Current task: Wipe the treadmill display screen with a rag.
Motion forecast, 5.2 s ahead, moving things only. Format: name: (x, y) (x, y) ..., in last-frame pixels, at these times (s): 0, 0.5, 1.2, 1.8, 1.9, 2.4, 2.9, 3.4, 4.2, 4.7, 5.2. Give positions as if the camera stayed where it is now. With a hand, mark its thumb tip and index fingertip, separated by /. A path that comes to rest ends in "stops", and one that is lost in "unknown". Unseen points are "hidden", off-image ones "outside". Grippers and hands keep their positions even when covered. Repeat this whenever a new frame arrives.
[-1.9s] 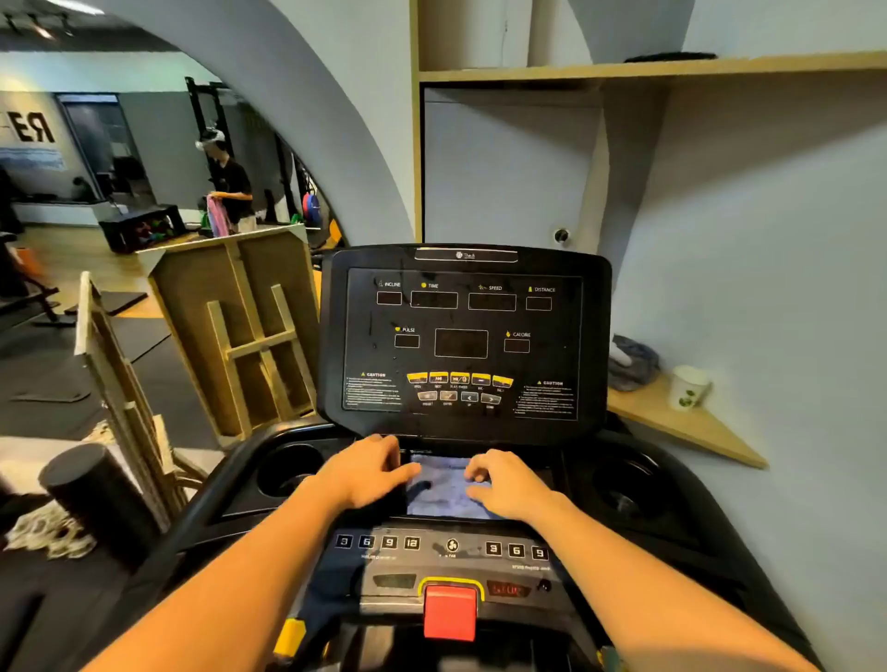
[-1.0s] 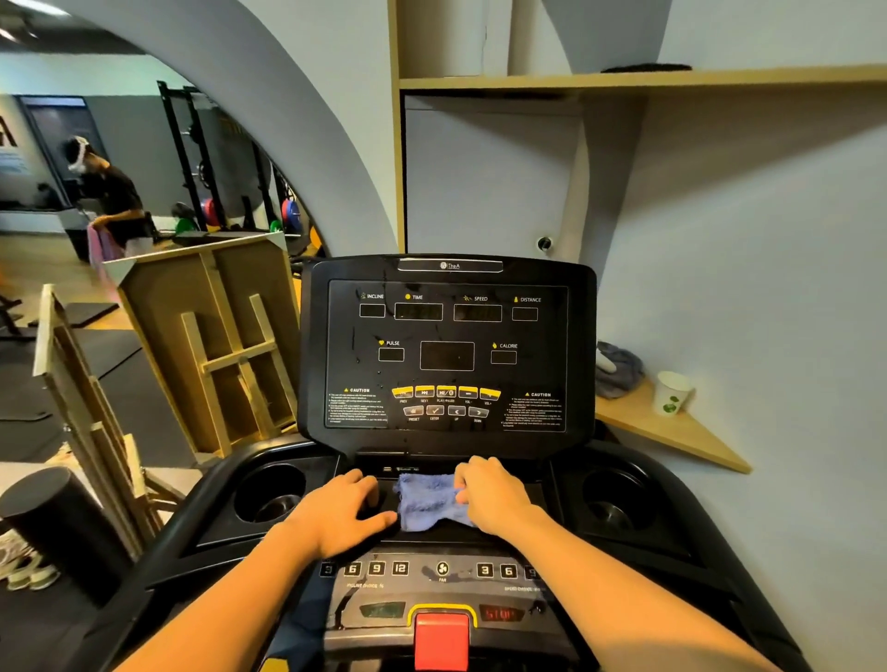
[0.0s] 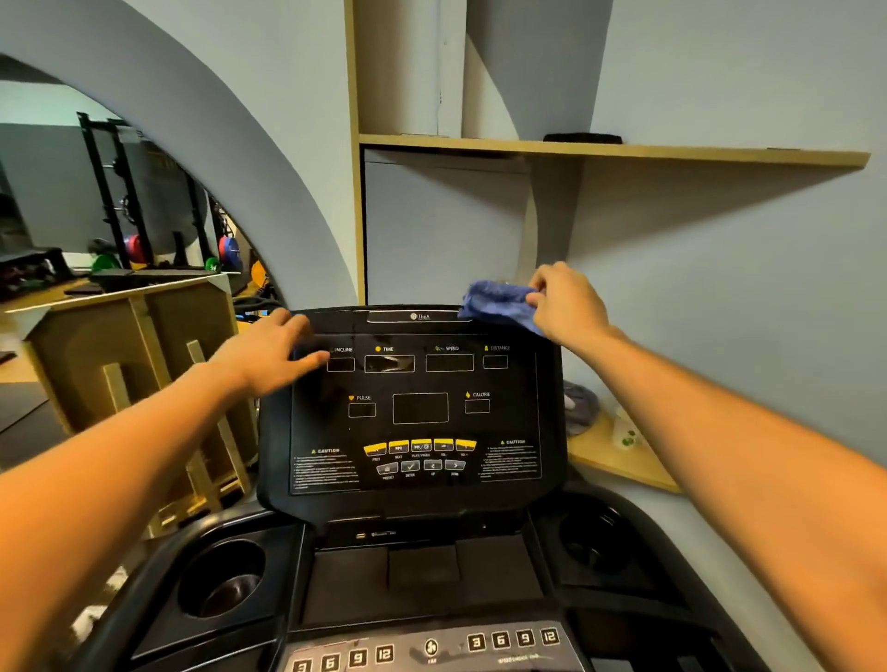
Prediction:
blue rag: (503, 303) (507, 344) (509, 381) (508, 479) (509, 485) (519, 421) (523, 325) (446, 323) (313, 333) (298, 378) (303, 471)
left hand: (326, 352)/(309, 332) (295, 325)/(291, 311) (292, 329)/(296, 302) (293, 379)/(269, 341) (294, 387)/(269, 349) (294, 389)/(270, 349) (292, 388)/(268, 347) (287, 392)/(264, 350) (263, 412)/(260, 365) (254, 405)/(256, 375) (262, 408)/(259, 375)
right hand: (538, 294)/(537, 297) (533, 353)/(519, 322) (504, 407)/(508, 370) (519, 517)/(508, 460) (524, 533)/(506, 463) (546, 450)/(517, 391) (523, 351)/(530, 304) (435, 349)/(452, 302) (310, 368)/(315, 310) (307, 418)/(291, 367) (317, 515)/(288, 466)

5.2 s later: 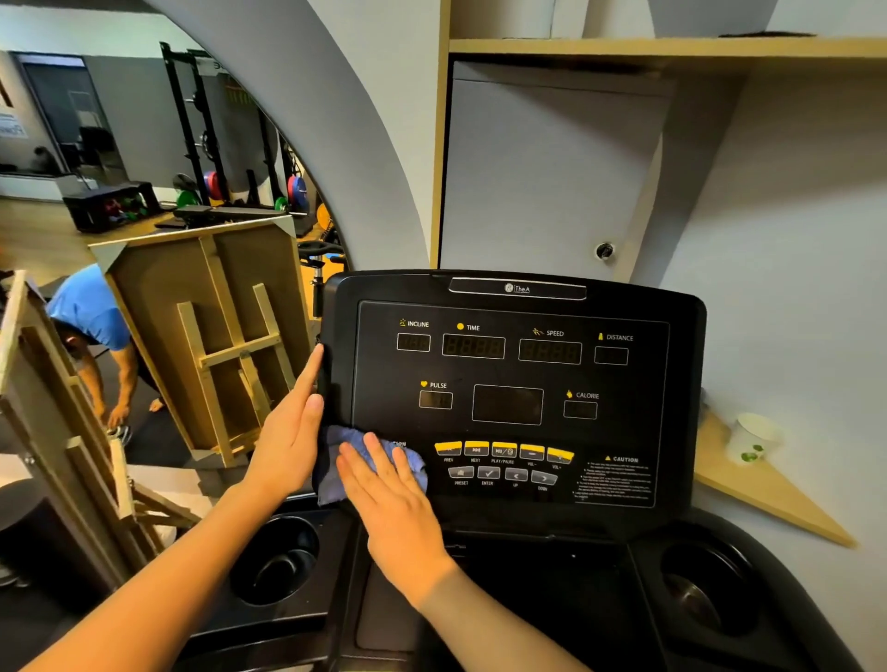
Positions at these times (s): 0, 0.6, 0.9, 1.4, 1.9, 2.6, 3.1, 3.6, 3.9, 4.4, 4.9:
blue rag: (363, 461) (423, 492) (523, 503) (612, 508) (621, 465) (619, 319) (546, 319) (476, 316) (441, 321) (403, 374) (438, 430)
left hand: (320, 392)/(317, 348) (333, 397)/(319, 348) stops
right hand: (376, 515)/(346, 456) (463, 532)/(419, 493) (556, 530)/(512, 499) (648, 534)/(600, 503) (659, 487)/(611, 448) (615, 377)/(619, 299) (525, 370)/(554, 302) (448, 372)/(477, 302) (427, 379)/(442, 306) (421, 428)/(394, 371) (472, 474)/(429, 425)

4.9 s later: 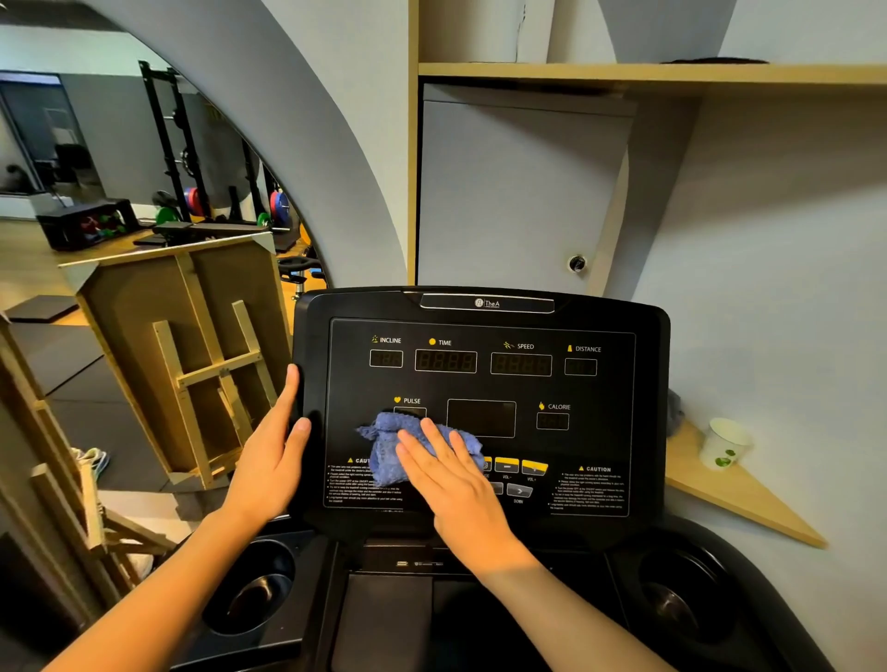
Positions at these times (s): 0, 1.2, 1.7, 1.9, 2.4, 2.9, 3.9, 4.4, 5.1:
blue rag: (413, 446) (505, 345) (486, 335) (444, 356) (411, 453) (415, 510) (544, 518) (603, 518) (631, 382)
left hand: (308, 417)/(290, 366) (311, 419)/(291, 367) (312, 420)/(290, 367) (312, 421)/(292, 367) (311, 421)/(293, 367) (309, 421)/(292, 367) (312, 421)/(294, 367) (325, 422)/(293, 368) (332, 422)/(292, 368)
right hand: (448, 489)/(404, 441) (541, 379)/(499, 334) (505, 388)/(471, 326) (467, 407)/(432, 349) (444, 499)/(398, 446) (452, 565)/(402, 515) (590, 566)/(535, 515) (638, 559)/(590, 510) (668, 409)/(632, 365)

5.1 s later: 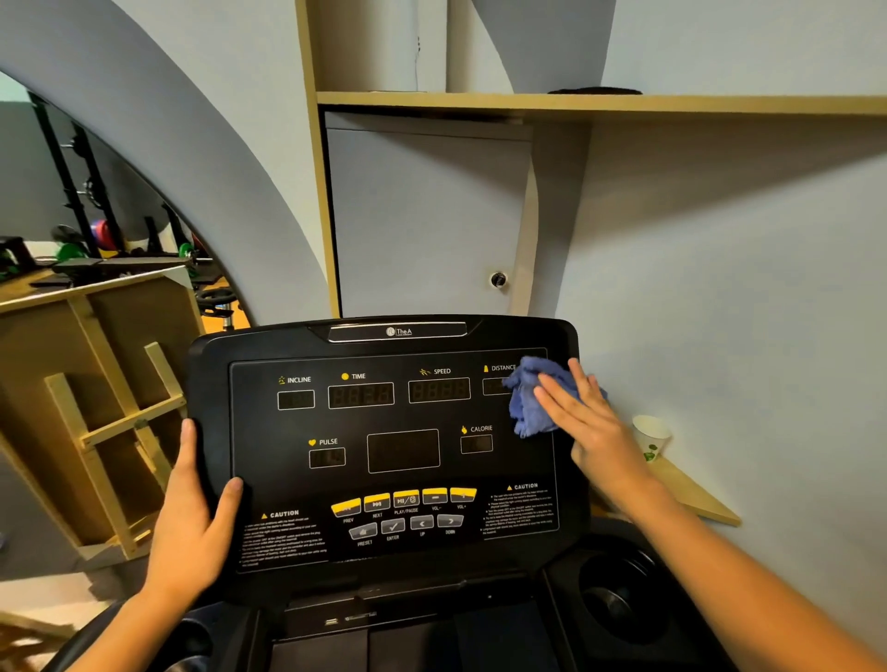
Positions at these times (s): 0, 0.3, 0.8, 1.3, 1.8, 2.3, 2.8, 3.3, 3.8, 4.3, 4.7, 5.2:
blue rag: (549, 395) (549, 351) (523, 332) (397, 331) (278, 343) (219, 403) (241, 489) (274, 565) (389, 555) (510, 542) (536, 524) (540, 366)
left hand: (239, 477)/(185, 423) (239, 479)/(186, 424) (239, 477)/(183, 423) (239, 478)/(184, 424) (205, 474)/(181, 423) (179, 475)/(185, 429) (187, 484)/(178, 433) (233, 496)/(177, 429) (234, 498)/(177, 430) (234, 499)/(177, 431) (234, 502)/(181, 431) (222, 493)/(178, 435)
right hand: (585, 418)/(547, 379) (571, 394)/(545, 339) (513, 371)/(524, 311) (394, 370)/(397, 308) (285, 391)/(268, 321) (237, 448)/(198, 392) (237, 556)/(192, 507) (303, 634)/(243, 588) (452, 612)/(381, 573) (552, 568)/(491, 547) (565, 536)/(521, 516) (568, 397)/(531, 353)

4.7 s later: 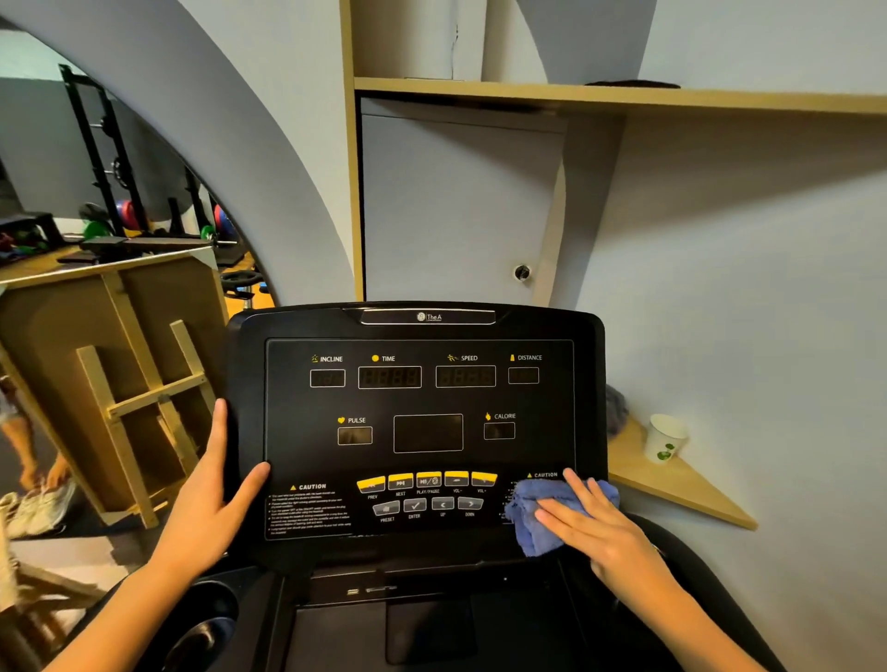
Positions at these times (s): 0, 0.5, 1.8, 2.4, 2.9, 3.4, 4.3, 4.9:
blue rag: (554, 511) (565, 358) (454, 369) (384, 424) (364, 517) (462, 522) (515, 381) (445, 335)
left hand: (267, 471)/(220, 401) (257, 462)/(217, 405) (257, 501)/(235, 445) (258, 500)/(236, 446) (258, 501)/(240, 447) (260, 501)/(238, 448) (258, 501)/(233, 446) (254, 501)/(228, 446)
right hand: (582, 525)/(541, 502) (592, 390)/(557, 344) (462, 412)/(442, 356) (409, 475)/(364, 419) (405, 568)/(347, 528) (494, 544)/(448, 523) (534, 421)/(505, 371) (438, 381)/(440, 313)

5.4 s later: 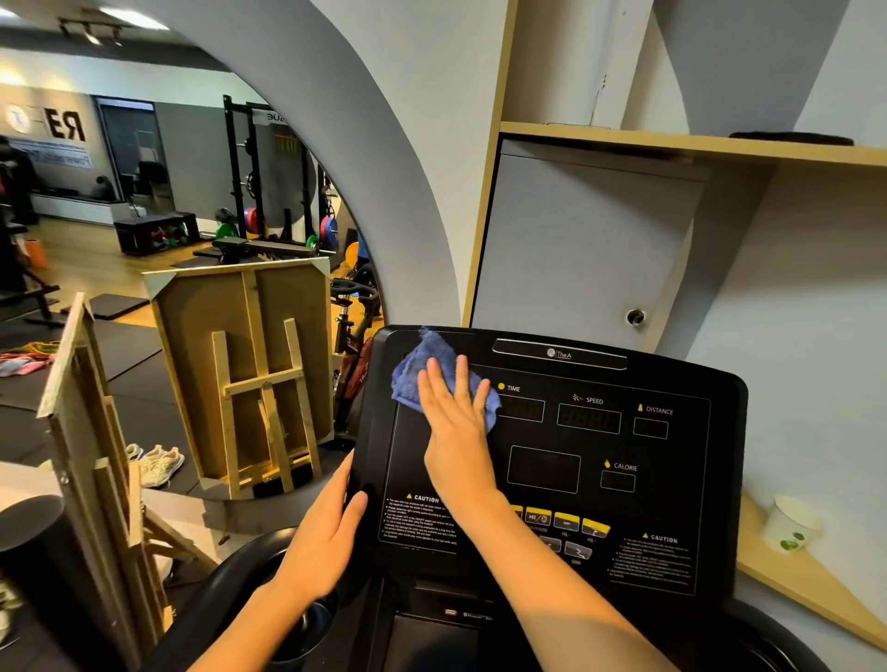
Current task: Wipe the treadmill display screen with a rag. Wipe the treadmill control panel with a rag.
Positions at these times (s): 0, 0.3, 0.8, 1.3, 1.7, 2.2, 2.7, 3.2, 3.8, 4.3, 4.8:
blue rag: (438, 381) (409, 419) (397, 513) (402, 547) (459, 527) (649, 594) outside outside outside outside outside
left hand: (368, 492)/(360, 444) (364, 491)/(363, 452) (346, 498)/(333, 458) (340, 514)/(327, 462) (338, 547)/(331, 488) (378, 638)/(386, 564) outside outside outside outside outside
right hand: (443, 431)/(426, 370) (427, 469)/(393, 414) (410, 577)/(370, 523) (426, 559)/(396, 539) (493, 573)/(457, 523) (682, 649)/(648, 598) outside outside outside outside outside

